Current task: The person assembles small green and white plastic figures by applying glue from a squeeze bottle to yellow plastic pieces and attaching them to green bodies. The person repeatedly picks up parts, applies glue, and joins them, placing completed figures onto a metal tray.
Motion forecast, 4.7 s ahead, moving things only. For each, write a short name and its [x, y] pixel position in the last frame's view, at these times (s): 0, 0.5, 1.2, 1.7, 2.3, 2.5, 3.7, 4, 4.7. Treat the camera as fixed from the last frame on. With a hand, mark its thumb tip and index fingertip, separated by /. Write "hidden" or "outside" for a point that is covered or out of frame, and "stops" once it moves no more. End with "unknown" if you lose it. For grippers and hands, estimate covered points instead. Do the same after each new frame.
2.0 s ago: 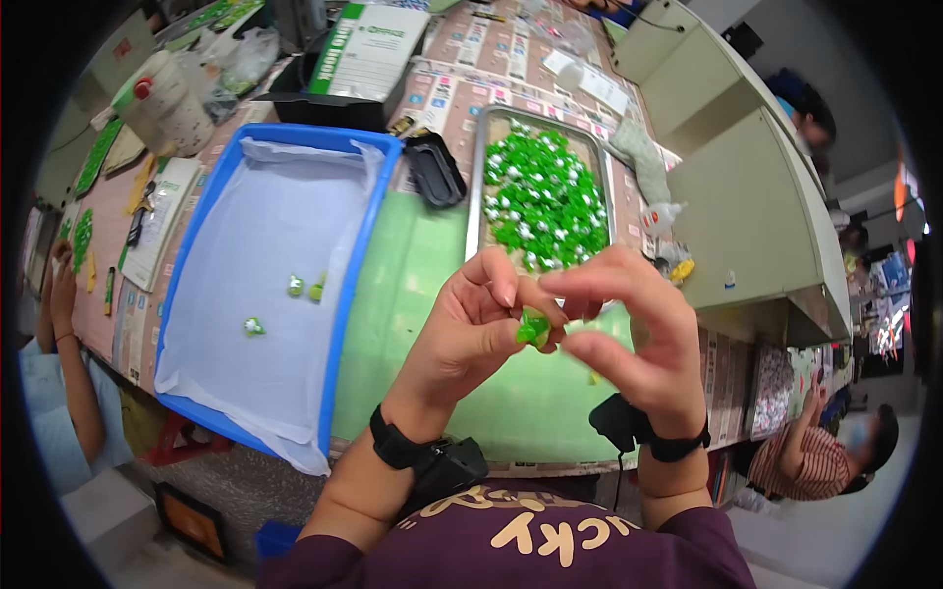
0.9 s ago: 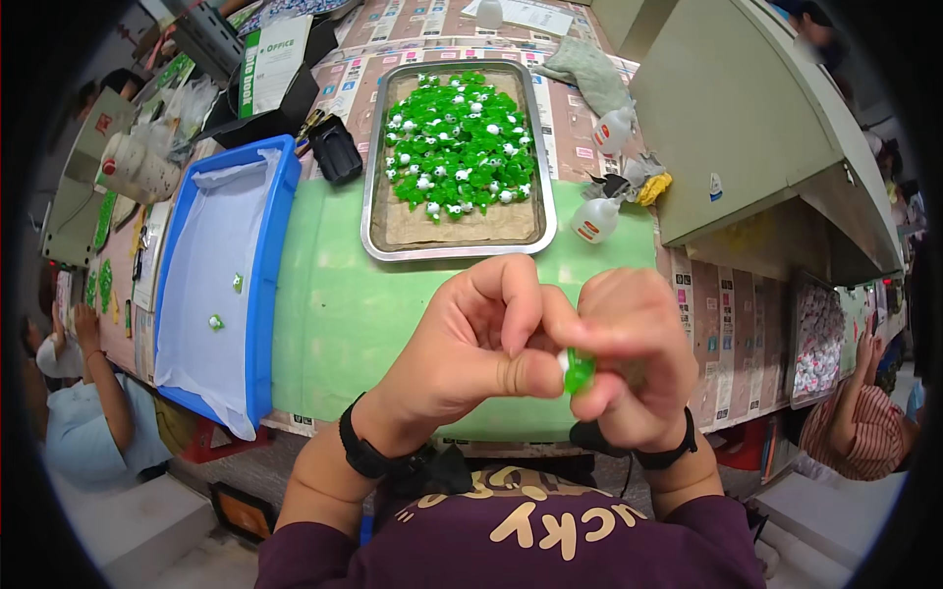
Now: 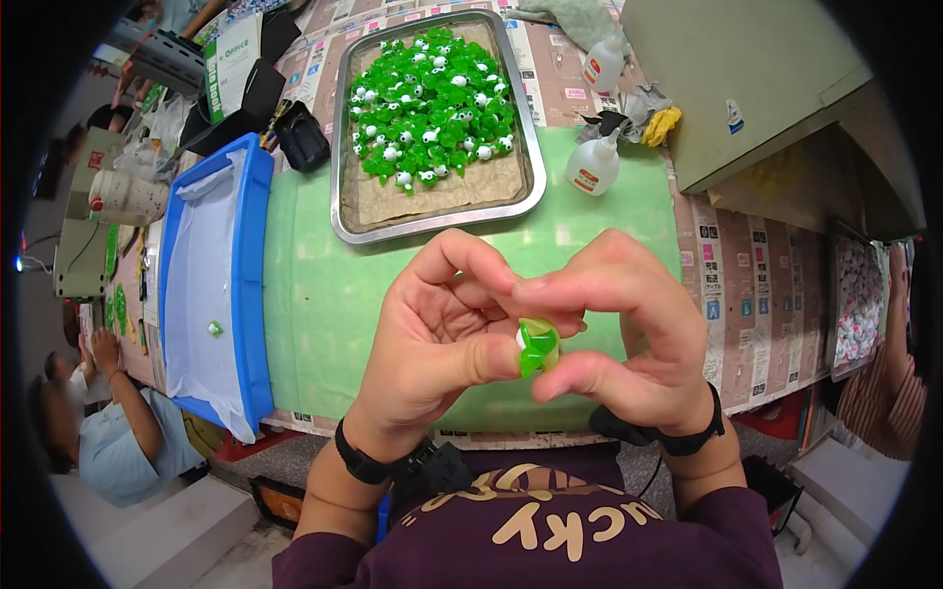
green and white figure with yellow cap: [536, 348] [555, 378] [538, 348] [232, 283] hidden hidden hidden hidden hidden
left hand: [515, 375]/[498, 282] [532, 393]/[493, 321] [525, 415]/[490, 298] [239, 288]/[221, 271] [339, 331]/[328, 297] [604, 434]/[630, 383] [555, 442]/[593, 409] [555, 443]/[594, 412] [347, 123]/[379, 118]
right hand: [527, 412]/[529, 299] [533, 417]/[542, 342] [522, 392]/[528, 311] [542, 283]/[540, 238] [550, 242]/[543, 229] [554, 227]/[549, 217] [483, 304]/[472, 293] [508, 278]/[496, 267] [425, 397]/[405, 339]

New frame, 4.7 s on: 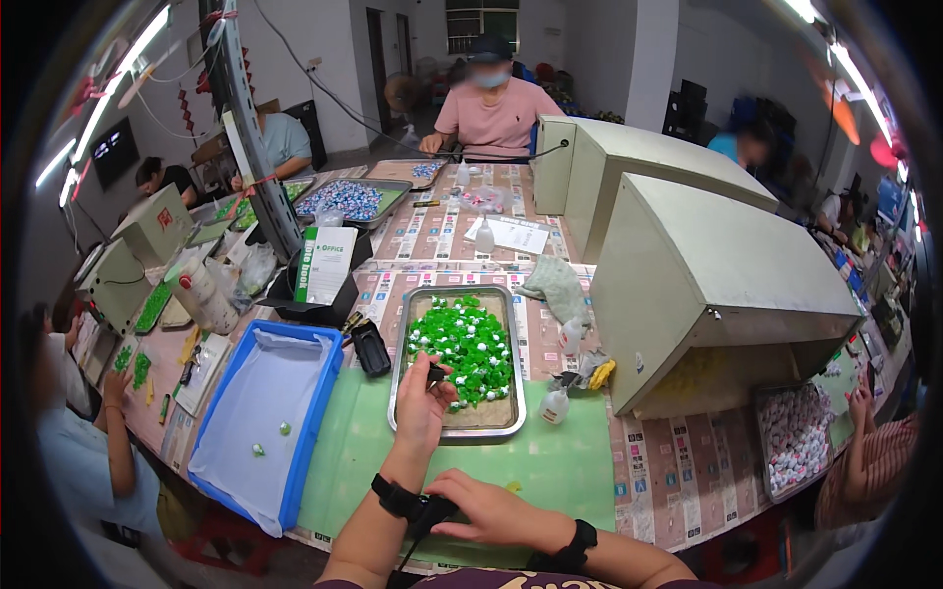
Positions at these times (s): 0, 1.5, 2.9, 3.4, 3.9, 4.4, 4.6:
small black plastic cap: [436, 374] [427, 395] [442, 388] [464, 399] [384, 343] hidden hidden
small black plastic cap: hidden hidden [464, 421] [480, 394] [386, 339] hidden hidden
left hand: [418, 358]/[435, 360] [409, 378]/[429, 384] [432, 383]/[450, 373] [469, 399]/[475, 385] [403, 339]/[398, 331] [384, 345]/[368, 326] [400, 347]/[387, 325]
right hand: [438, 528]/[432, 491] [432, 534]/[408, 508] [472, 435]/[451, 414] [485, 408]/[476, 375] [496, 409]/[499, 355] [538, 391]/[540, 348] [581, 377]/[584, 338]

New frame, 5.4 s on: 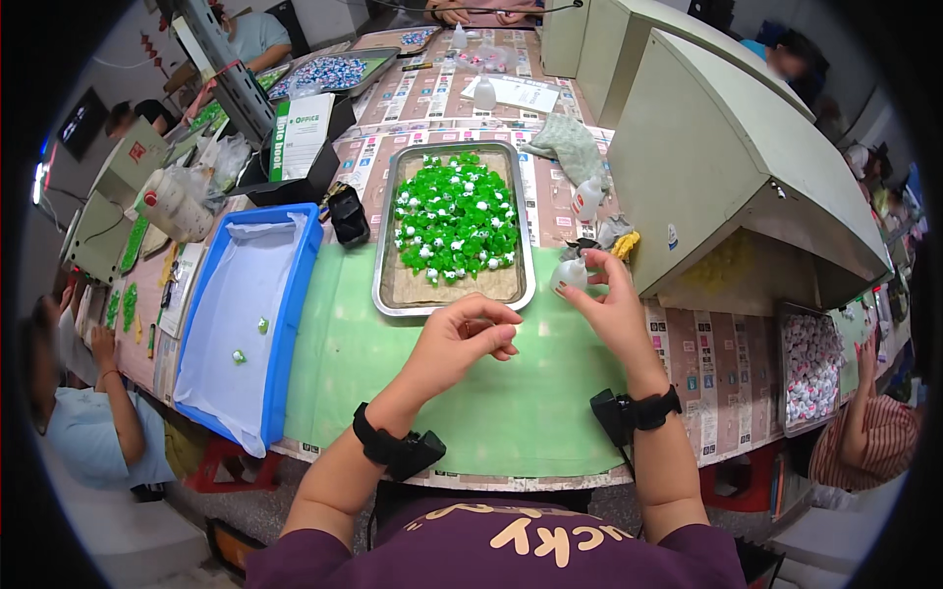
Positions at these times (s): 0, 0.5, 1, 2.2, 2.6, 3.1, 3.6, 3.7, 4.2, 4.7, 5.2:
translucent yellow plastic piece: [505, 352] [493, 328] [492, 326] [491, 330] stops
white squeeze glue bottle: [572, 277] [581, 290] [563, 310] [547, 345] [545, 347] [547, 348] [555, 346] [555, 347] [557, 349] [559, 348] [566, 348]
left hand: [512, 332]/[518, 325] [496, 344]/[505, 303] [495, 342]/[500, 303] [500, 347]/[496, 313] stops
right hand: [569, 291]/[585, 258] [576, 305]/[588, 270] [566, 324]/[574, 292] [529, 375]/[557, 323] [525, 375]/[554, 323] [526, 375]/[553, 325] [532, 378]/[561, 323] [534, 376]/[564, 322] [536, 381]/[567, 324] [542, 376]/[571, 324] [548, 374]/[580, 324]

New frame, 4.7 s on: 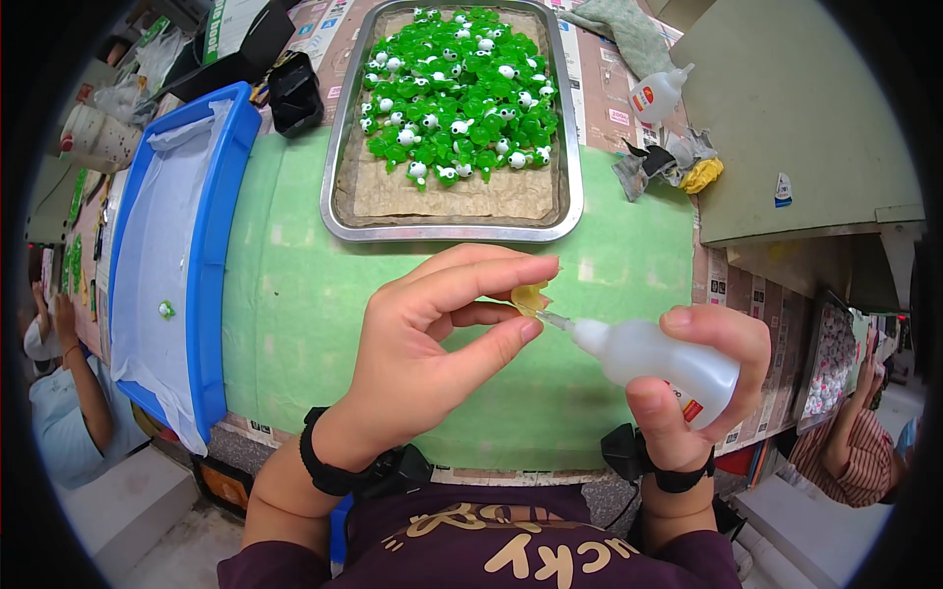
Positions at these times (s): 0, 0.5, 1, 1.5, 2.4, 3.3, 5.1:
translucent yellow plastic piece: [529, 297] [526, 295] [528, 290] [530, 295] [528, 302] [527, 307] [429, 193]
white squeeze glue bottle: [666, 367] [677, 369] [699, 362] [688, 357] [687, 366] [738, 357] [641, 220]
left hand: [529, 326]/[548, 262] [526, 324]/[546, 260] [528, 326]/[536, 248] [531, 331]/[537, 252] [523, 335]/[545, 266] [522, 335]/[545, 273] [434, 228]/[425, 154]
right hand: [612, 389]/[684, 318] [621, 388]/[696, 319] [652, 389]/[724, 313] [632, 385]/[712, 308] [634, 389]/[706, 316] [757, 388]/[778, 295] [517, 189]/[517, 167]

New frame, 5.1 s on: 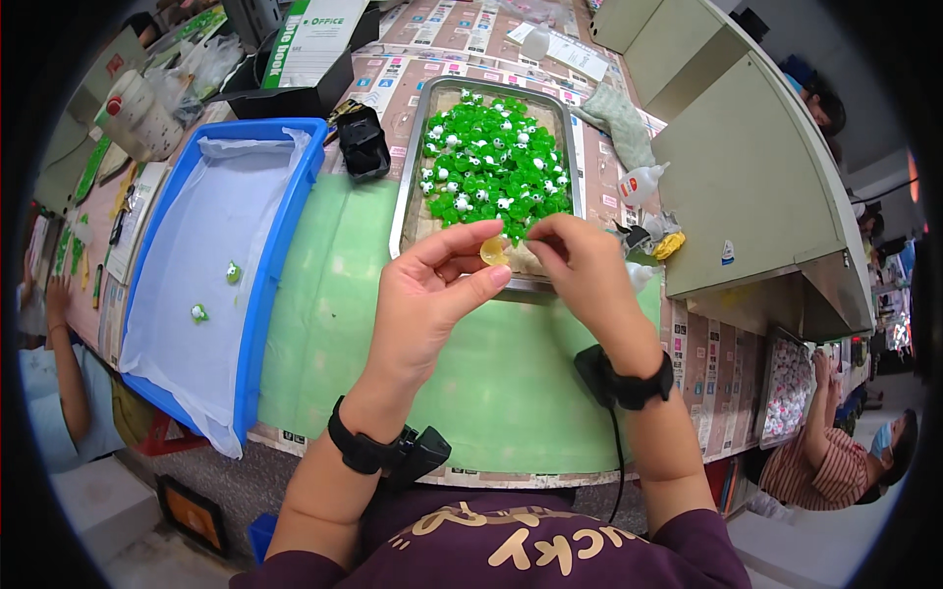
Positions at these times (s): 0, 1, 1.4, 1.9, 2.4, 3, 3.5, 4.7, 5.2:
translucent yellow plastic piece: [495, 252] [546, 322] [544, 324] [547, 320] [554, 324] hidden hidden hidden [569, 362]
green and white plastic figure: hidden [554, 324] [551, 325] [551, 323] [551, 336] [559, 362] [561, 355] stops
left hand: [500, 275]/[492, 225] [549, 343]/[561, 296] [547, 344]/[561, 300] [550, 346]/[557, 298] [552, 337]/[546, 308] [554, 359]/[542, 327] [554, 352]/[546, 324] [558, 354]/[561, 320] [556, 348]/[558, 316]
right hand: [535, 254]/[537, 238] [569, 329]/[580, 319] [567, 329]/[579, 320] [566, 330]/[577, 321] [563, 369]/[588, 313] [556, 383]/[570, 347] [556, 377]/[573, 342] [554, 390]/[568, 343] [549, 383]/[563, 340]

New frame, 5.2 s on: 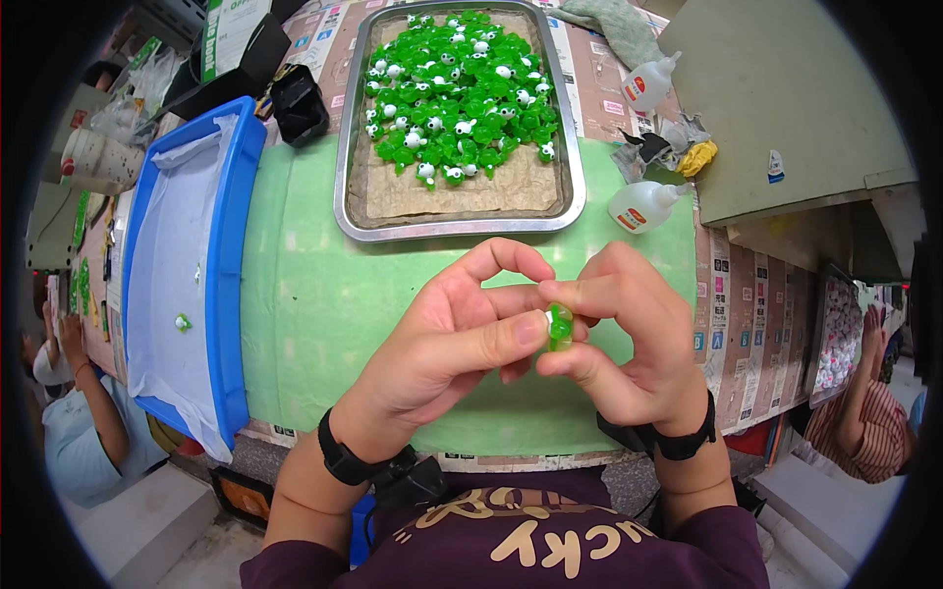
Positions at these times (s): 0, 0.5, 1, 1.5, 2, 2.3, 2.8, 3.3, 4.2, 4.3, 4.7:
translucent yellow plastic piece: [561, 337] hidden hidden hidden [526, 293] [535, 297] [533, 286] hidden hidden hidden hidden
green and white plastic figure: [558, 325] [565, 341] [563, 351] [562, 354] [537, 296] [547, 298] [541, 292] [547, 317] hidden hidden hidden
left hand: [536, 321]/[546, 269] [545, 338]/[543, 274] [548, 346]/[545, 281] [545, 348]/[540, 285] [539, 328]/[520, 268] [547, 344]/[544, 268] [533, 312]/[530, 261] [525, 324]/[526, 262] [472, 277]/[456, 214] [370, 253]/[349, 194] [177, 315]/[172, 294]
right hand: [535, 367]/[551, 306] [536, 386]/[552, 313] [534, 394]/[547, 320] [535, 400]/[551, 317] [555, 321]/[566, 285] [561, 319]/[578, 294] [556, 322]/[567, 289] [546, 347]/[560, 297] [567, 337]/[573, 249] [610, 343]/[624, 254] [805, 276]/[800, 271]

